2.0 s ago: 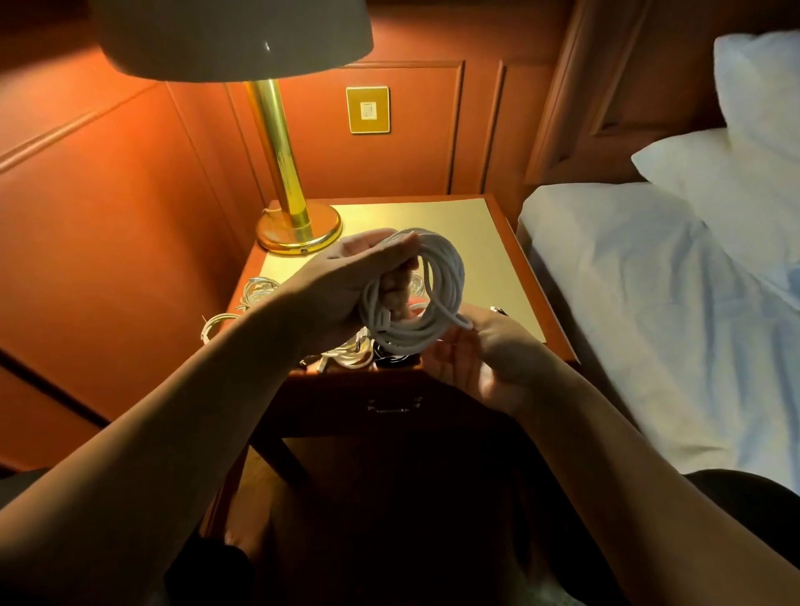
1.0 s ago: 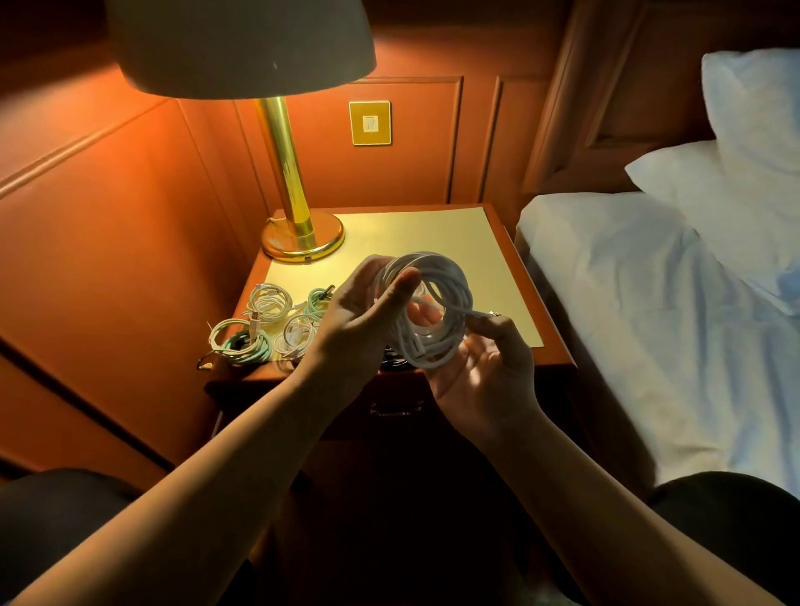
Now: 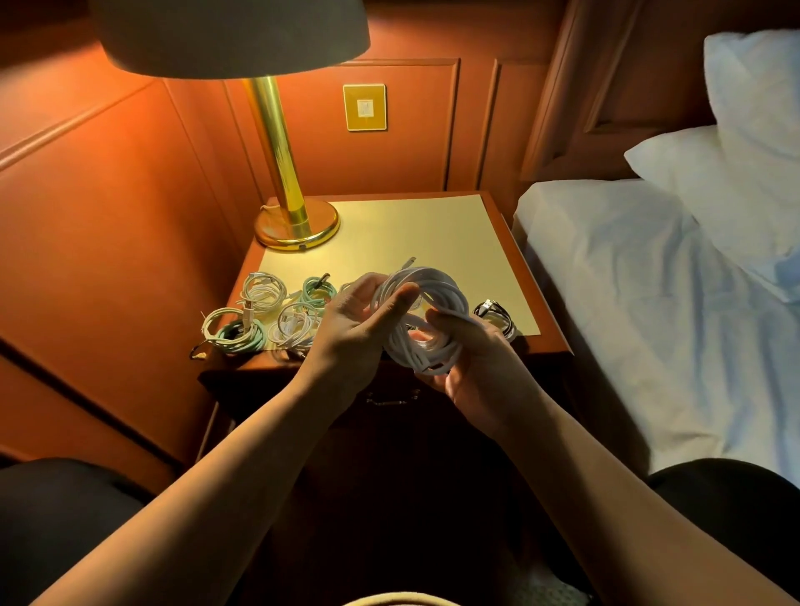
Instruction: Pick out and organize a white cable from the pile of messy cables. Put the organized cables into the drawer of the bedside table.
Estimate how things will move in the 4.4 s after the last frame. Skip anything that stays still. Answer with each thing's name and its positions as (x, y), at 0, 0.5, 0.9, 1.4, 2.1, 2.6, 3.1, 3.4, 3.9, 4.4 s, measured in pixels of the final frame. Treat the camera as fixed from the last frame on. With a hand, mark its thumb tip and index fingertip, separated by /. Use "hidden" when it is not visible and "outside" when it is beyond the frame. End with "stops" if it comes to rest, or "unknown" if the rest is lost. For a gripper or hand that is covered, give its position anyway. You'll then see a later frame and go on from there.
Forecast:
large thick white cable coil: (422, 319) (423, 327) (423, 331) (405, 328) (445, 257) (459, 271) (450, 276) stops
wooden bedside table drawer: (391, 397) (391, 397) (391, 397) (391, 397) (391, 397) (391, 397) (391, 397) (391, 397) (391, 397) (392, 425)
left hand: (414, 291)/(417, 296) (414, 301)/(416, 306) (423, 308)/(414, 306) (416, 312)/(399, 315) (453, 229)/(430, 249) (460, 262)/(430, 266) (417, 222)/(455, 193) (305, 346)/(309, 332) (318, 394)/(312, 361) (322, 404)/(314, 357)
right hand: (427, 316)/(414, 295) (425, 325)/(414, 312) (421, 340)/(401, 313) (419, 357)/(450, 332) (486, 265)/(491, 265) (476, 273)/(483, 275) (472, 254)/(480, 259) (422, 328)/(424, 328) (383, 449)/(402, 431) (363, 461)/(392, 442)

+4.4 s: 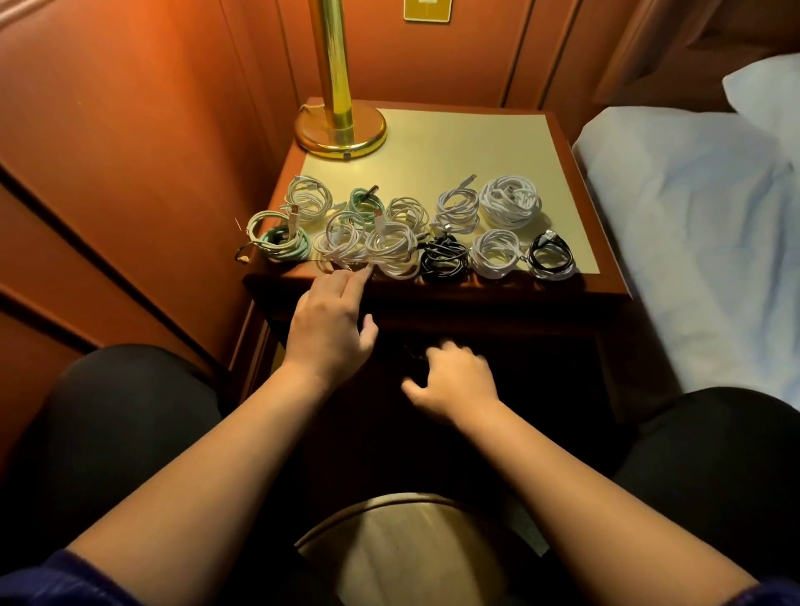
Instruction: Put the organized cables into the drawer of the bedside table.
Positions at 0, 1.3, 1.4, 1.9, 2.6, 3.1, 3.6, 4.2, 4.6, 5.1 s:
wooden bedside table drawer: (431, 347) (429, 378) stops
cream coiled cable: (270, 227) (270, 227) (270, 227) (268, 227) (273, 187) (322, 240) (364, 300) (365, 392) (363, 400) (363, 400)
mint green coiled cable: (285, 245) (285, 245) (285, 245) (285, 245) (285, 245) (289, 242) (295, 280) (329, 393) (313, 400) (313, 400)
left hand: (368, 318)/(362, 270) (329, 284)/(326, 280) (277, 252)/(276, 253) (238, 223)/(237, 232) (204, 190)/(213, 198) (279, 258)/(286, 244) (282, 306)/(287, 293) (309, 404)/(315, 396) (326, 359)/(340, 359) (336, 342)/(342, 339)
right hand: (403, 377)/(430, 363) (350, 383)/(357, 395) (340, 320)/(344, 325) (274, 249)/(278, 240) (281, 193)/(286, 189) (340, 250)/(337, 242) (370, 320)/(371, 314) (371, 395)/(375, 396) (371, 378)/(373, 353) (362, 381)/(366, 354)

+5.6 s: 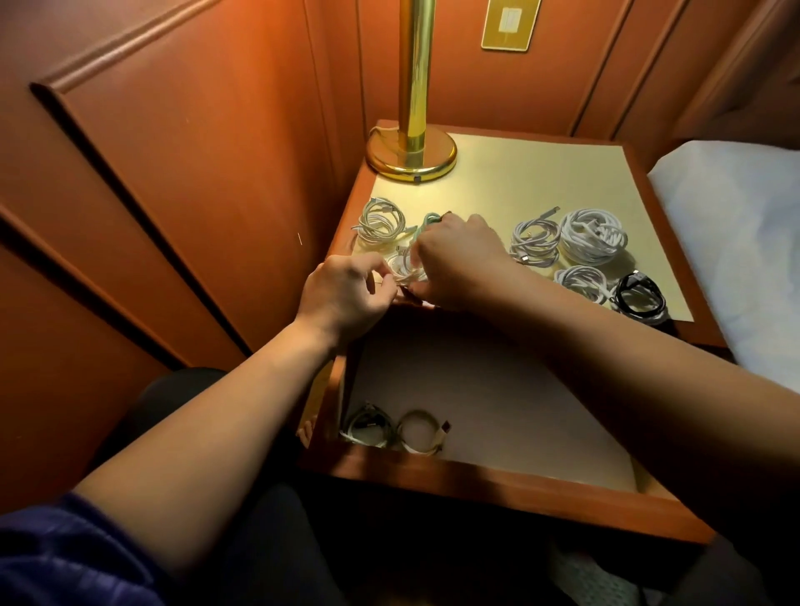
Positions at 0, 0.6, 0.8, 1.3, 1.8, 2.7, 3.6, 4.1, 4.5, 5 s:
thin white coiled cable: (410, 256) (415, 248) (426, 229) (451, 253) (512, 373) (520, 446) stops
small white coiled cable: (418, 281) (418, 281) (418, 281) (407, 275) (464, 348) (476, 438) (469, 443) stops
white coiled USB cable: (470, 279) (470, 279) (470, 279) (470, 279) (470, 279) (470, 279) (470, 279) (483, 232) (544, 277) (605, 421)
white coiled cable: (473, 297) (473, 297) (473, 297) (473, 297) (473, 297) (473, 297) (473, 297) (473, 297) (478, 289) (564, 359)
left hand: (393, 274)/(390, 278) (376, 258)/(375, 266) (385, 262)/(383, 264) (398, 293)/(399, 282) (444, 372)/(447, 365) (462, 445)/(446, 431) (477, 350)/(461, 353) (427, 232)/(414, 248) (465, 299)/(461, 292) (536, 372)/(536, 367)
right hand: (403, 275)/(415, 258) (409, 260)/(409, 255) (411, 236)/(411, 234) (464, 271)/(467, 262) (527, 389)/(525, 387) (536, 454)/(535, 455) (489, 292)/(485, 264) (493, 255)/(489, 250) (574, 308)/(559, 294) (635, 449)/(623, 435)

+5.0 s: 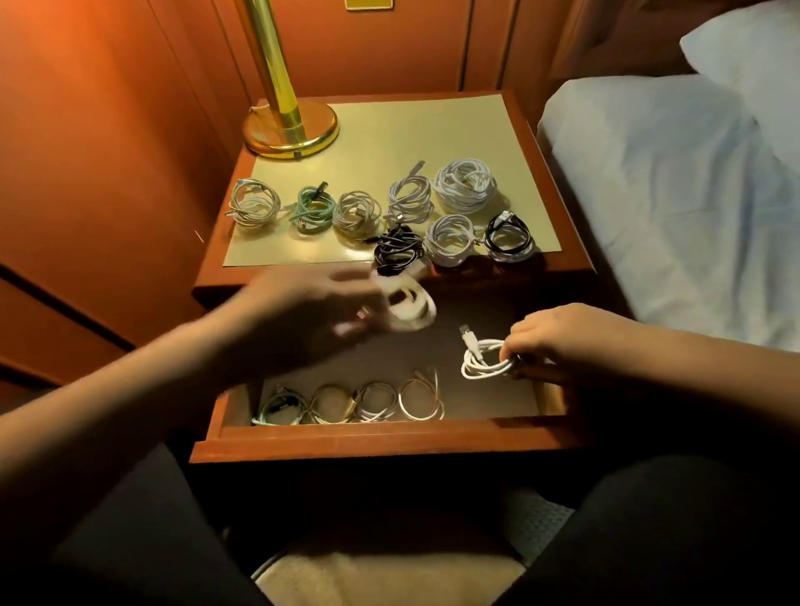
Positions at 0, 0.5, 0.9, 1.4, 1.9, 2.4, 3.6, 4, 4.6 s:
white coiled USB cable: (486, 357) (508, 400) stops
white coiled cable: (405, 304) (474, 398) (468, 402) stops
black coiled cable: (398, 246) (398, 246) (398, 246) (392, 249) (396, 202) (335, 245) (318, 359) (332, 362) (332, 362)
black coiled cable: (398, 261) (398, 261) (398, 261) (398, 261) (400, 256) (284, 265) (286, 364) stops
white coiled cable: (450, 236) (450, 236) (450, 236) (450, 236) (450, 236) (450, 236) (450, 236) (448, 236) (470, 201)
left hand: (379, 321)/(381, 316) (470, 399)/(469, 395) (462, 410)/(473, 394) (367, 283)/(364, 280) (387, 283)/(396, 264) (275, 298)/(286, 284) (331, 347)/(316, 346) (403, 296)/(398, 295) (439, 265)/(441, 257)
right hand: (512, 377)/(504, 367) (532, 401)/(537, 391) (507, 370)/(514, 362) (399, 251)/(404, 244) (408, 206)/(409, 198) (360, 255)/(351, 244) (352, 316)/(355, 308) (436, 256)/(442, 235) (457, 222)/(463, 197)

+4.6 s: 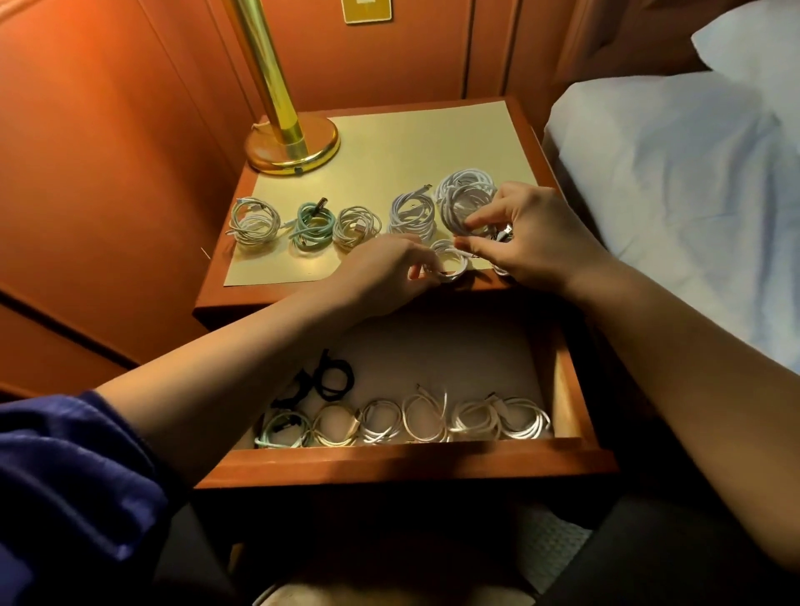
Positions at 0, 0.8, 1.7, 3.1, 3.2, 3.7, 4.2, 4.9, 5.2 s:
white coiled cable: (470, 216) (406, 361) (413, 373) stops
white coiled cable: (448, 260) (371, 371) (370, 382) stops
black cable with silver plugs: (504, 235) (504, 235) (503, 244) (497, 301) (491, 333) (489, 372) stops
white coiled cable: (509, 263) (509, 263) (509, 263) (449, 314) (452, 327) (448, 372) stops
off-white coiled cable: (254, 220) (254, 220) (254, 220) (254, 220) (254, 220) (254, 220) (254, 220) (247, 220) (245, 189)
white coiled cable: (255, 232) (255, 232) (255, 232) (255, 232) (255, 232) (255, 232) (255, 232) (255, 232) (238, 218)
left hand: (440, 281)/(442, 273) (364, 375)/(377, 367) (446, 288)/(446, 287) (436, 351)/(439, 339) (430, 364)/(437, 353) (452, 380)/(459, 374) (345, 294)/(339, 297) (214, 231)/(206, 243) (207, 213)/(208, 220)
right hand: (456, 239)/(463, 212) (424, 365)/(420, 365) (490, 265)/(492, 245) (498, 319)/(503, 302) (497, 345)/(502, 333) (512, 374)/(503, 373) (388, 338)/(389, 321) (260, 240)/(258, 227) (252, 211)/(255, 201)

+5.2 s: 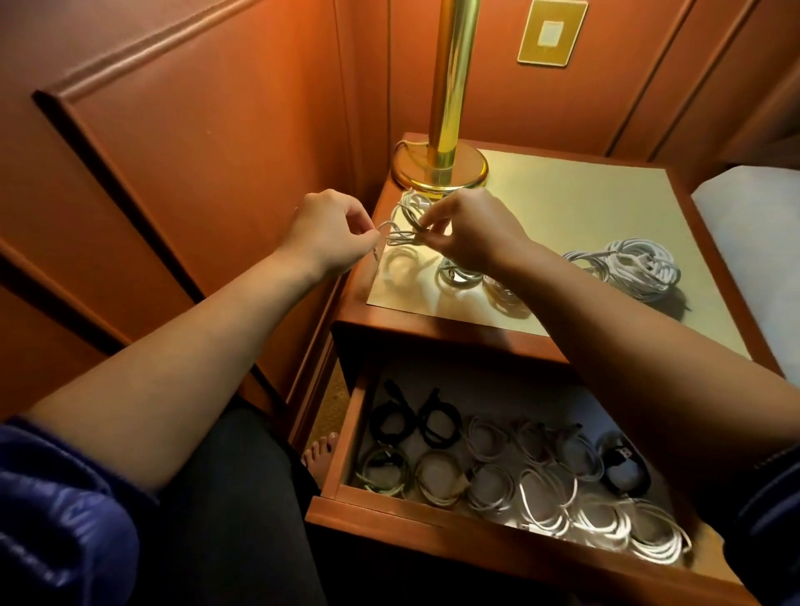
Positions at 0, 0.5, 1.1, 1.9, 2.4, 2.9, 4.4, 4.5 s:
off-white coiled cable: (416, 212) (434, 202) (451, 204) (455, 380) (442, 478) (446, 470) stops
white coiled cable: (395, 237) (408, 266) (406, 258) (399, 346) (386, 459) (392, 456) stops
green cable with dark plug: (459, 274) (459, 274) (459, 274) (459, 274) (459, 274) (465, 262) (488, 488) (496, 493)
left hand: (376, 229)/(373, 236) (408, 255)/(409, 224) (429, 255)/(395, 247) (416, 347)/(411, 320) (396, 456)/(404, 438) (436, 443)/(444, 410) (465, 369)/(474, 312) (467, 367)/(473, 307)
right hand: (419, 236)/(420, 226) (430, 227)/(432, 219) (451, 226)/(450, 218) (480, 395)/(480, 405) (469, 471)/(475, 467) (472, 282)/(476, 258) (514, 511)/(508, 498) (520, 502)/(507, 480)

